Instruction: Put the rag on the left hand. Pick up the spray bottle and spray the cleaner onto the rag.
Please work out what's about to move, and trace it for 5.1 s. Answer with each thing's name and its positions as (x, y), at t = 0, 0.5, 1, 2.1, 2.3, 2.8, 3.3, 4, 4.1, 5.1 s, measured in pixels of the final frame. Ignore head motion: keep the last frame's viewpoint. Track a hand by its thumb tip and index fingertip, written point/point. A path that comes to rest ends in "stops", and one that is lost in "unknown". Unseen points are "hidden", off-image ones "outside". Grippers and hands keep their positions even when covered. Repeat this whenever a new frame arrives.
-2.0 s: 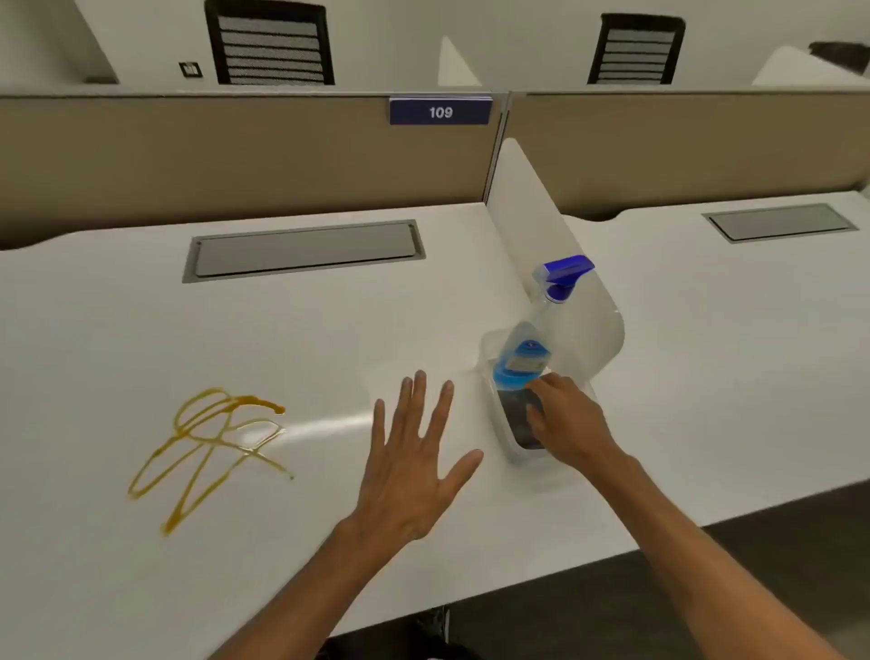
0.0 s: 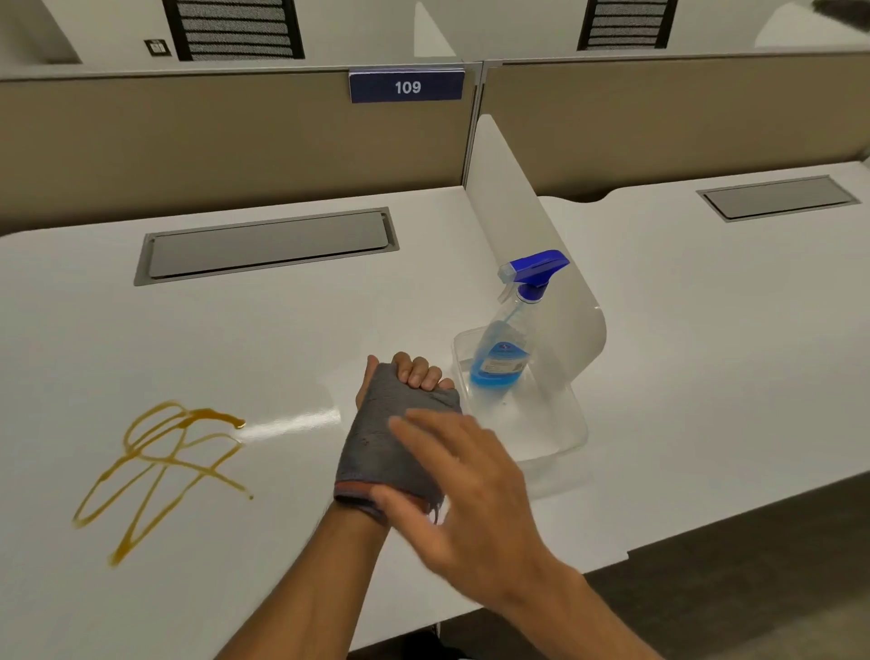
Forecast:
gray folded rag: hidden (396, 431) (365, 421) (333, 402) (330, 399) (286, 417) (260, 439) (248, 449) (249, 451) (218, 496)
spray bottle with blue trigger head: (513, 328) (513, 328) (539, 310) (475, 501) (472, 513) (442, 431) (408, 338) (401, 337) stops
right hand: (375, 489)/(394, 421) (505, 322)/(532, 288) (514, 258)/(528, 235) (395, 436)/(407, 424) (385, 462)/(405, 436) (415, 408)/(422, 363) (404, 318)/(406, 282) (395, 317)/(397, 286) (392, 324)/(398, 290) (240, 480)/(226, 473)

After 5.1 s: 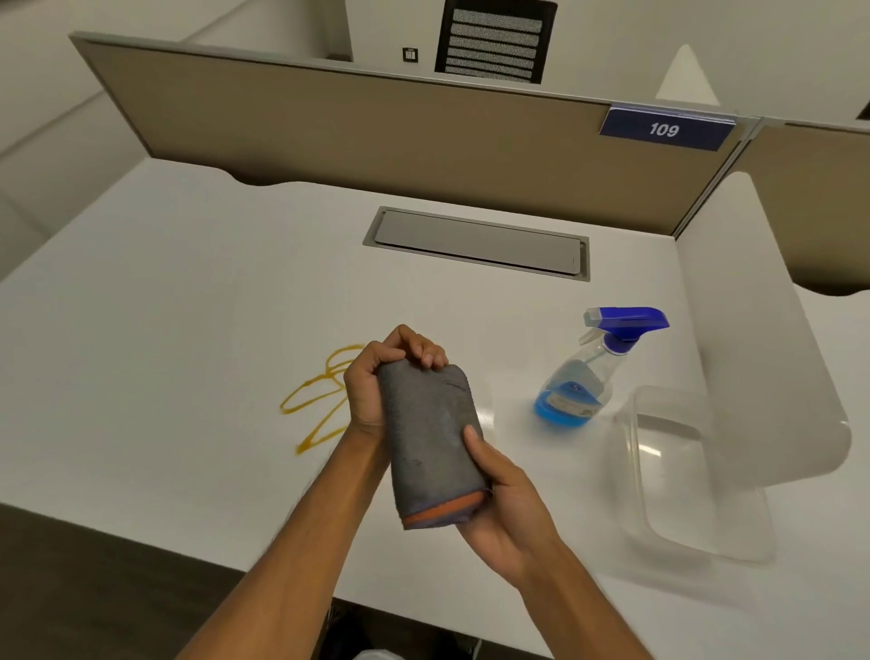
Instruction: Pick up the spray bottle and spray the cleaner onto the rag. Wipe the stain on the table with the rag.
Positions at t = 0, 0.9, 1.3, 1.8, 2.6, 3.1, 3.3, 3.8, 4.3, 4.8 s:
gray folded rag: (431, 442) (390, 469) (425, 395) (366, 408) (323, 339) (456, 361) (439, 419) (272, 383) (425, 379) (338, 405)
left hand: (408, 354)/(419, 359) (238, 395)/(234, 365) (230, 407)/(229, 370) (240, 407)/(236, 369) (237, 404)/(235, 368) (233, 404)/(233, 369) (233, 403)/(232, 369) (195, 390)/(201, 356) (212, 405)/(215, 375) (223, 411)/(221, 377)
right hand: (456, 438)/(434, 426) (360, 511)/(387, 485) (408, 400)/(430, 371) (344, 429)/(358, 389) (305, 358)/(308, 327) (446, 376)/(457, 345) (417, 434)/(445, 404) (253, 411)/(254, 372) (417, 400)/(426, 365) (314, 424)/(331, 384)

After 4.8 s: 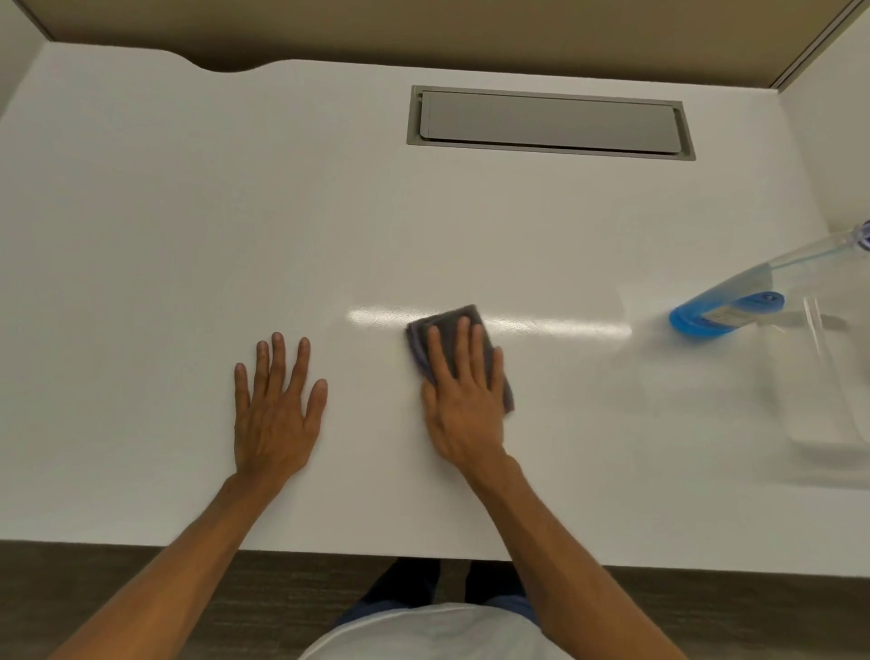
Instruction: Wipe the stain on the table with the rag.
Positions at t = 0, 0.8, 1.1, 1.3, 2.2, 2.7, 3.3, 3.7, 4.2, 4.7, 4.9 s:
gray folded rag: (457, 357) (469, 316) (438, 441) (536, 358) (488, 412) (471, 342) (655, 372) (483, 334) (548, 402) (430, 348) (428, 408)
left hand: (319, 387)/(297, 345) (314, 385)/(297, 343) (304, 383)/(296, 344) (310, 384)/(296, 344) (314, 387)/(295, 345) (317, 389)/(297, 344) (319, 386)/(298, 344) (319, 388)/(298, 345) (318, 386)/(298, 344) (315, 379)/(295, 343) (355, 377)/(342, 334)
right hand: (434, 383)/(442, 333) (455, 333)/(458, 292) (440, 485)/(424, 437) (542, 390)/(539, 347) (501, 449)/(495, 401) (460, 369)/(462, 324) (624, 389)/(628, 345) (453, 362)/(448, 317) (532, 432)/(525, 386) (411, 378)/(400, 339) (420, 444)/(399, 403)

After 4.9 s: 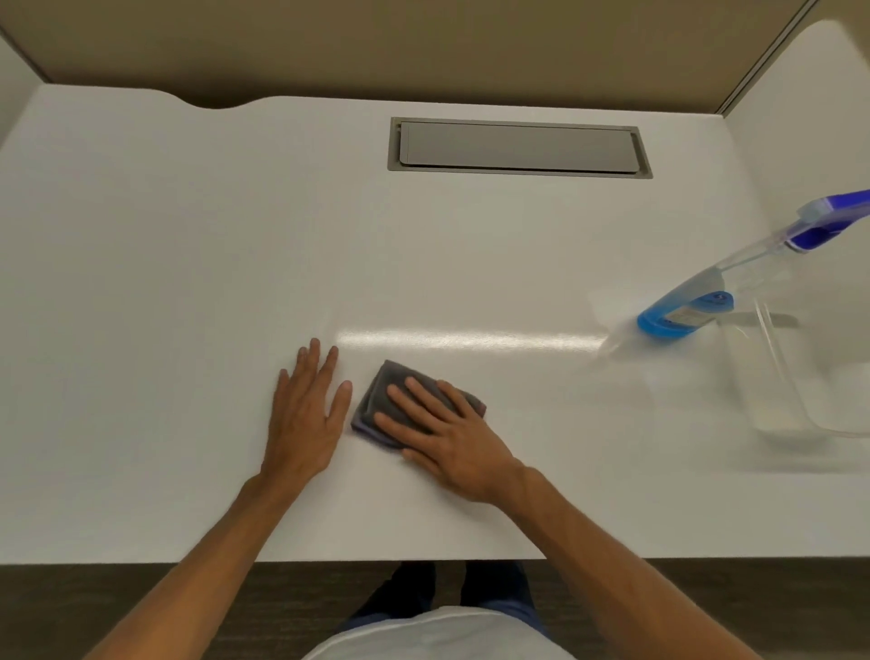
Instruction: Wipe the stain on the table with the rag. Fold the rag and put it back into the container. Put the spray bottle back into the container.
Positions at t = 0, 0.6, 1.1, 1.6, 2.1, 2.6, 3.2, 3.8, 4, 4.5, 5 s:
gray folded rag: (411, 406) (437, 429) (577, 413) outside outside outside outside stops
spray bottle with blue trigger head: (734, 278) (734, 278) (734, 278) (734, 278) (734, 278) (734, 278) (734, 278) (728, 271) (751, 268) outside outside
left hand: (343, 386)/(329, 346) (405, 405)/(385, 374) (477, 391)/(463, 369) (745, 371)/(720, 324) (866, 377)/(837, 345) (803, 396)/(785, 364) (860, 374)/(828, 347) (731, 340)/(688, 275) (741, 339)/(700, 271) (752, 352)/(715, 284) (755, 359)/(719, 293)
right hand: (408, 448)/(386, 410) (465, 431)/(484, 406) (558, 393)/(574, 376) (818, 375)/(838, 344) outside (847, 383)/(847, 357) (850, 351)/outside (720, 277)/(738, 252) (748, 269)/(758, 248) outside outside

